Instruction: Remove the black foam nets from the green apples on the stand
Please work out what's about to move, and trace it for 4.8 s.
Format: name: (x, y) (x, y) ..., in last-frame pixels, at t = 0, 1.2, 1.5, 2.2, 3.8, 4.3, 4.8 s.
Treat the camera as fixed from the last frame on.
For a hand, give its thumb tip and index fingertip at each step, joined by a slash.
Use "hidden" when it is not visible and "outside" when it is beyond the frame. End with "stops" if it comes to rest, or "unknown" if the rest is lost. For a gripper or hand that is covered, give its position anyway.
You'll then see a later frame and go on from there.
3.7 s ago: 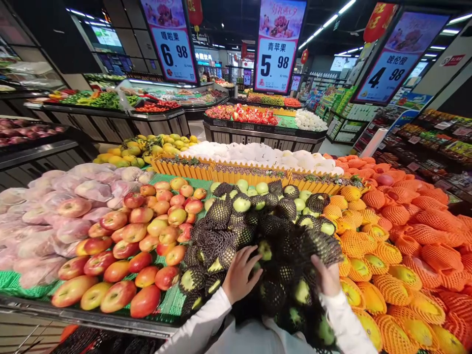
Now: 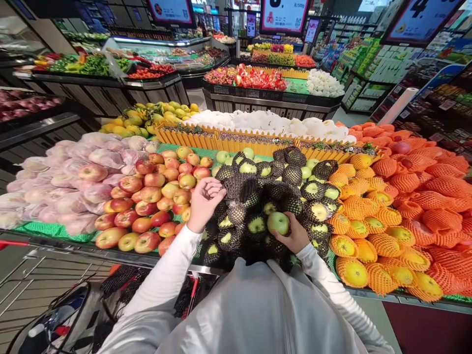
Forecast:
green apple: (278, 224) (280, 223) (280, 223) (280, 222) (292, 249) (289, 248) (284, 246)
left hand: (227, 191)/(221, 184) (277, 259)/(274, 254) (272, 260)/(268, 238) (270, 229)/(277, 230) (278, 231)/(279, 228) (286, 248)/(287, 225) (283, 248)/(280, 226)
right hand: (274, 232)/(282, 214) (281, 257)/(283, 234) (282, 258)/(286, 247) (295, 235)/(289, 238) unknown

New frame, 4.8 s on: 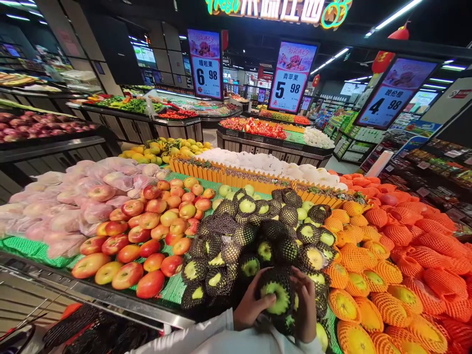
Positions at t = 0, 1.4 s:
left hand: (275, 297)/(273, 270) (274, 304)/(283, 300)

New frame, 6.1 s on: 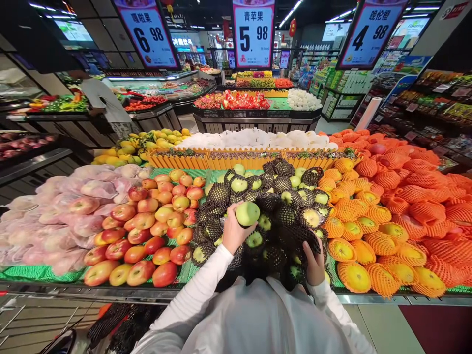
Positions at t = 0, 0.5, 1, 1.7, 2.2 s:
green apple: (247, 213) (255, 221) stops
black foam net: (301, 241) (295, 240) (286, 251) (286, 254) (261, 249)
left hand: (257, 223)/(241, 203) (263, 228)/(257, 209) (280, 256)/(281, 235) (277, 262)/(272, 256) (259, 230)/(249, 223)
right hand: (305, 243)/(310, 230) (311, 244)/(307, 228) (305, 248)/(294, 232) (299, 240)/(292, 242) (273, 240)/(273, 243)

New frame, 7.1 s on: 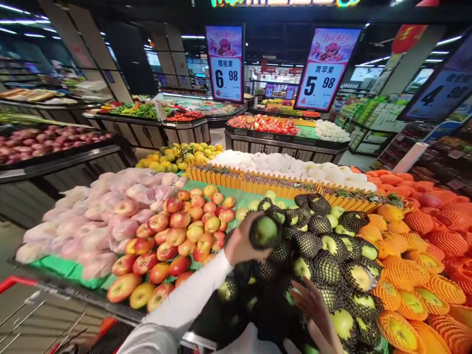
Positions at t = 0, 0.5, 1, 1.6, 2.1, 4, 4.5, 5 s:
green apple: (264, 232) (250, 198) stops
black foam net: (263, 230) (250, 198) stops
left hand: (270, 248)/(263, 213) (249, 206)/(253, 193) (224, 204)/(225, 189) outside outside outside unknown

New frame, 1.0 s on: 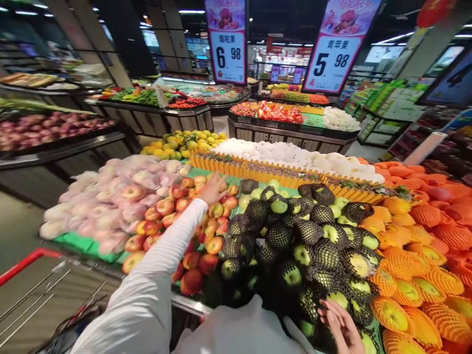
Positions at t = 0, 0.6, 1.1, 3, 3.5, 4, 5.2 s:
bunch of black foam nets: hidden outside outside outside hidden hidden (214, 192)
left hand: (227, 191)/(227, 176) outside outside outside unknown
right hand: (329, 313)/(326, 302) (299, 302)/(293, 290) (258, 314)/(256, 303) (217, 340)/(221, 327) (317, 336)/(314, 320) (348, 325)/(341, 313) (294, 268)/(295, 259)

